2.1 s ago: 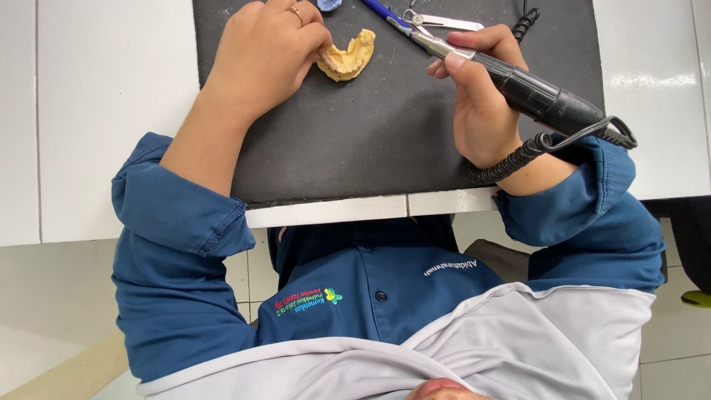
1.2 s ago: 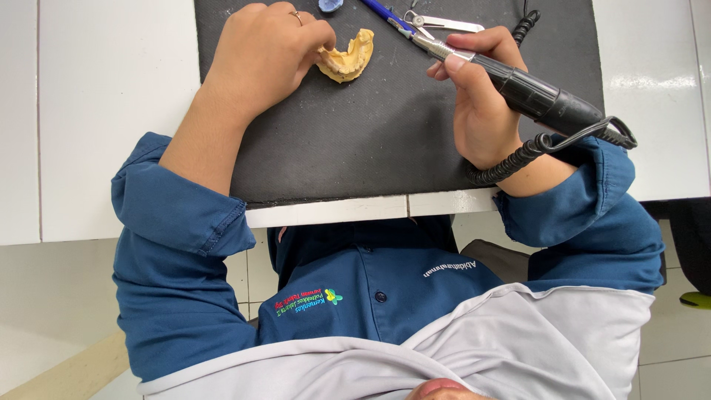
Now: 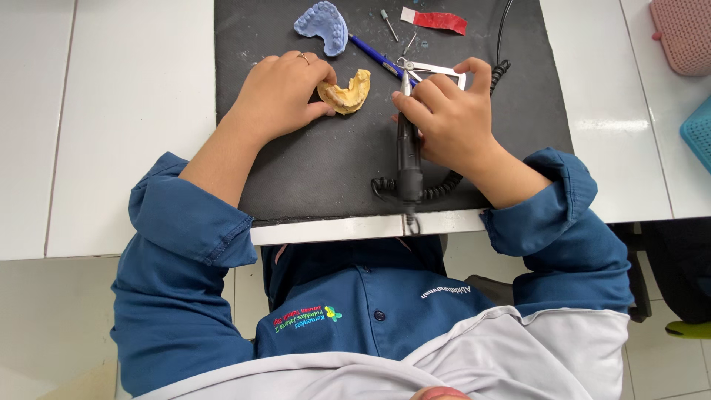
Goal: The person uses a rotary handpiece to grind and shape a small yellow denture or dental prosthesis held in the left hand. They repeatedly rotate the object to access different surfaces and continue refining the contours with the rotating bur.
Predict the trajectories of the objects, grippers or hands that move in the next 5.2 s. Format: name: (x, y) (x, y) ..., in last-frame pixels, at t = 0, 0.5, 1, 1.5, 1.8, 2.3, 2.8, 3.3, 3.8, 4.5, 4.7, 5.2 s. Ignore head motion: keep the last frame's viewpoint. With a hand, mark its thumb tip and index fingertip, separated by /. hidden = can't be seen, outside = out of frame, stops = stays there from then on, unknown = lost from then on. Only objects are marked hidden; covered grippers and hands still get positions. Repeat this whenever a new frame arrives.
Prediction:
yellow dental cast: (345, 94) (363, 76) (358, 87) (366, 117) (372, 117) (365, 113) (357, 113) (353, 110) (357, 112) (352, 108) (356, 113) (356, 127)
black and silver rotary handpiece: (408, 139) (370, 131) (390, 117) stops
small tooth-coloured dental bridge: hidden (368, 82) (364, 95) (372, 128) (381, 124) (374, 122) (365, 121) (363, 116) (364, 113) (358, 112) (362, 121) (361, 137)
left hand: (334, 112)/(329, 81) (366, 97)/(355, 66) (362, 115)/(344, 76) (369, 144)/(354, 100) (376, 144)/(365, 102) (368, 139)/(359, 96) (366, 138)/(345, 86) (364, 133)/(336, 85) (365, 136)/(340, 90) (364, 133)/(332, 96) (369, 146)/(335, 108) (376, 166)/(338, 129)
right hand: (400, 113)/(403, 103) (406, 126)/(413, 102) (414, 72)/(406, 47) (394, 122)/(386, 100) (385, 135)/(388, 116) (378, 133)/(378, 113) (383, 136)/(374, 118) (377, 132)/(370, 110) (384, 122)/(385, 113) (373, 135)/(379, 110) (368, 138)/(381, 102) (369, 148)/(379, 129)

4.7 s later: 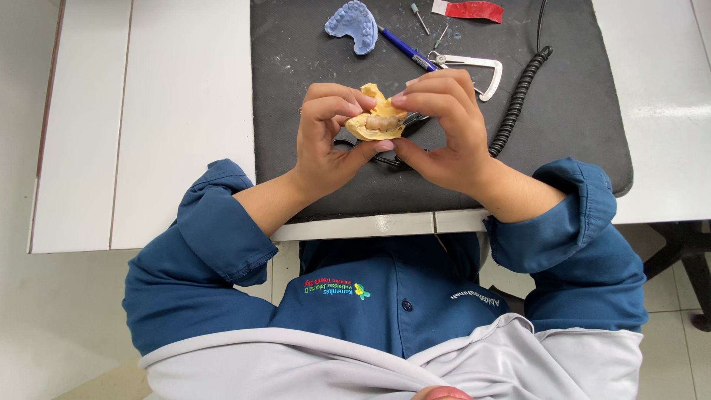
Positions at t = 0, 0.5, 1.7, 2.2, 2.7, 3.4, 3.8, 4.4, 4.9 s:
small tooth-coloured dental bridge: (381, 123) (380, 140) hidden (405, 112) (394, 105) stops
left hand: (389, 148)/(354, 110) (396, 168)/(357, 131) (389, 131)/(384, 104) (395, 135)/(394, 90) (390, 130)/(383, 91) (391, 131)/(382, 93) (391, 131)/(383, 92) (389, 127)/(381, 83) (389, 127)/(384, 80)
right hand: (388, 140)/(400, 104) (388, 150)/(398, 132) (401, 110)/(399, 84) (405, 102)/(397, 77) (396, 111)/(397, 89) (397, 110)/(398, 89) (401, 108)/(396, 92) (401, 111)/(396, 86) (404, 109)/(401, 90)

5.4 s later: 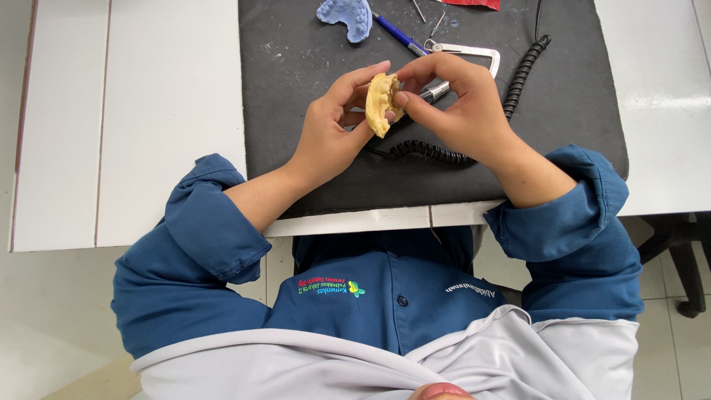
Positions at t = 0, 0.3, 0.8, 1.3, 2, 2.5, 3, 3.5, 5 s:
small tooth-coloured dental bridge: (396, 92) (403, 84) (399, 86) (396, 89) (394, 90) (393, 95) (396, 98) (397, 96) (382, 113)
left hand: (390, 116)/(386, 66) (388, 112)/(381, 62) (391, 118)/(385, 65) (389, 116)/(383, 63) (387, 116)/(383, 60) (386, 119)/(387, 63) (383, 120)/(393, 66) (389, 116)/(389, 65) (372, 117)/(393, 93)
right hand: (401, 100)/(400, 79) (406, 89)/(406, 69) (404, 91)/(404, 73) (401, 94)/(402, 76) (398, 100)/(401, 85) (399, 101)/(404, 95) (401, 100)/(408, 97) (406, 96)/(408, 86) (418, 99)/(399, 87)

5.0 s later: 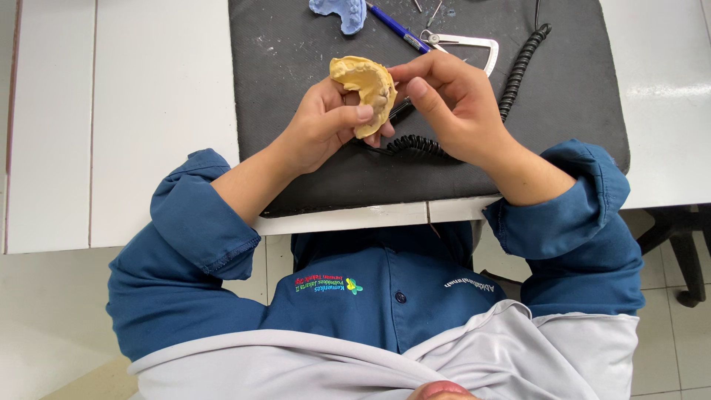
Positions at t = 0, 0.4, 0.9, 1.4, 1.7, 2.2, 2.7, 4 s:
yellow dental cast: (369, 91) (376, 117) (377, 120) (376, 122) (376, 122) (376, 124) (373, 125) (382, 155)
small tooth-coloured dental bridge: (378, 106) (375, 128) (374, 138) (374, 142) (374, 145) (374, 139) (370, 139) (377, 165)
left hand: (368, 109)/(389, 84) (357, 128)/(381, 135) (366, 128)/(385, 139) (366, 131)/(388, 139) (368, 134)/(389, 140) (366, 132)/(389, 143) (370, 117)/(386, 141) (380, 141)/(396, 170)
right hand: (415, 91)/(395, 78) (387, 153)/(398, 86) (392, 147)/(381, 132) (388, 146)/(379, 138) (391, 148)/(380, 140) (388, 152)/(388, 126) (387, 154)/(386, 125) (393, 177)/(406, 157)

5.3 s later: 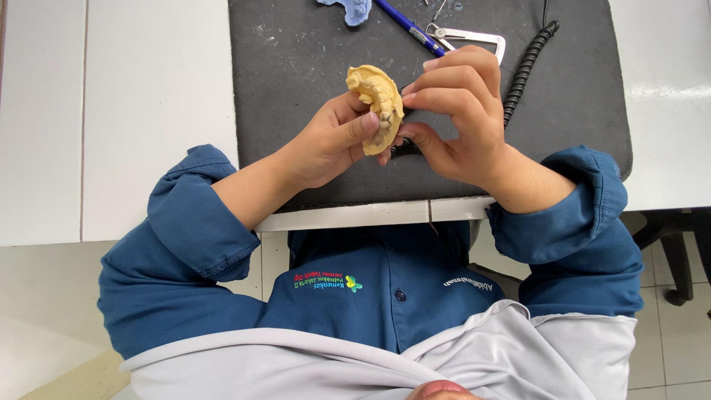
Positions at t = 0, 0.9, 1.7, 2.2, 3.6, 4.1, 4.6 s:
yellow dental cast: (378, 107) (379, 90) (379, 88) (364, 100) (388, 87) (392, 110) (383, 108)
small tooth-coloured dental bridge: (383, 123) (394, 98) (390, 99) (371, 110) (405, 85) (404, 94) (398, 93)
left hand: (371, 117)/(399, 112) (373, 100)/(392, 70) (373, 106)/(382, 69) (360, 117)/(358, 75) (388, 127)/(368, 61) (403, 160)/(401, 65) (395, 155)/(388, 62)
right hand: (391, 129)/(409, 99) (384, 121)/(393, 83) (389, 121)/(401, 89) (381, 137)/(388, 102) (412, 102)/(416, 82) (410, 99)/(411, 82) (403, 97)/(403, 85)

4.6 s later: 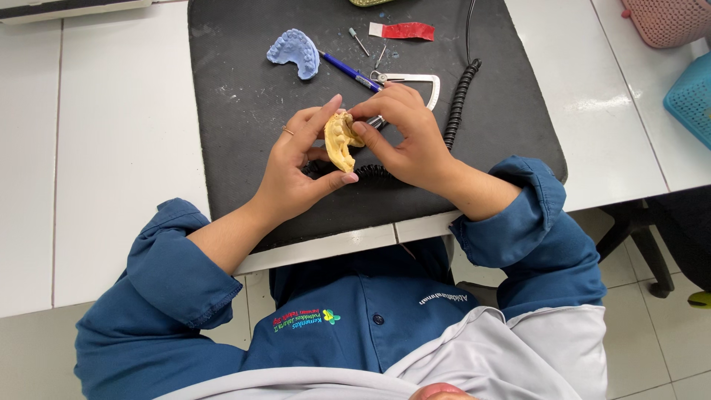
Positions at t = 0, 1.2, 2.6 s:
yellow dental cast: (340, 140) (342, 137) (353, 150)
left hand: (357, 180)/(338, 101) (358, 173)/(342, 98) (367, 194)/(354, 109)
right hand: (356, 129)/(354, 119) (370, 109)/(377, 118) (369, 122)/(365, 119)

